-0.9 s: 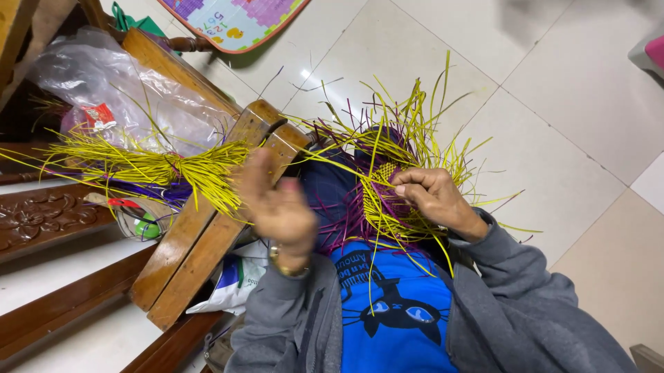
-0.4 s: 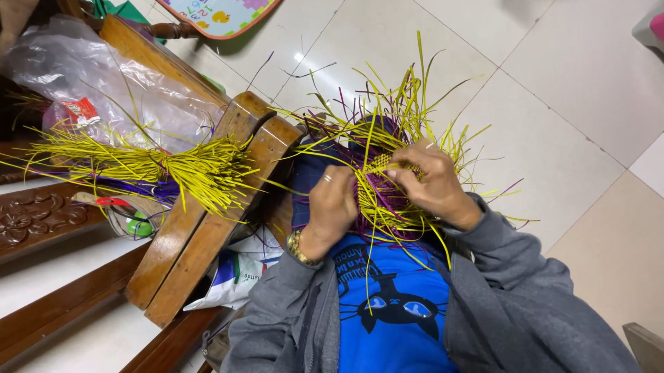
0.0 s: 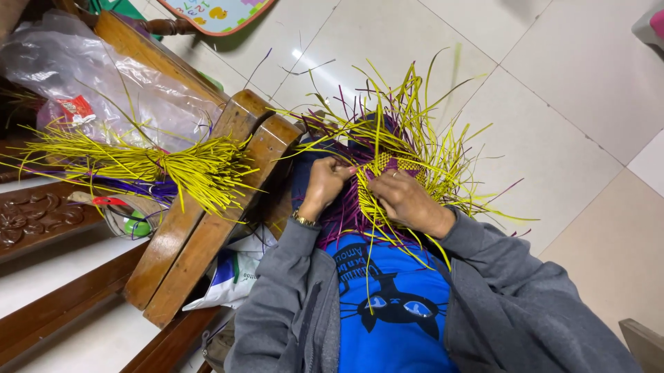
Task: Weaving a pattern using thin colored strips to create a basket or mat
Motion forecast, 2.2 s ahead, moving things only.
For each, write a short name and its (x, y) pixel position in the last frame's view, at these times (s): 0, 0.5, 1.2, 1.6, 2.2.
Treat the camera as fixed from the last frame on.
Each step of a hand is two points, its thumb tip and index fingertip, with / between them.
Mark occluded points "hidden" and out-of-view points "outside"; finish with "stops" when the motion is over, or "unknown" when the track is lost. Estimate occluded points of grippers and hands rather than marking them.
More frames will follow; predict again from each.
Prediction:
left hand: (351, 171)/(346, 172) (359, 169)/(364, 169) (357, 171)/(359, 174) (359, 170)/(359, 175) (359, 171)/(356, 165)
right hand: (380, 192)/(368, 187) (375, 179)/(372, 175) (367, 171)/(363, 165) stops

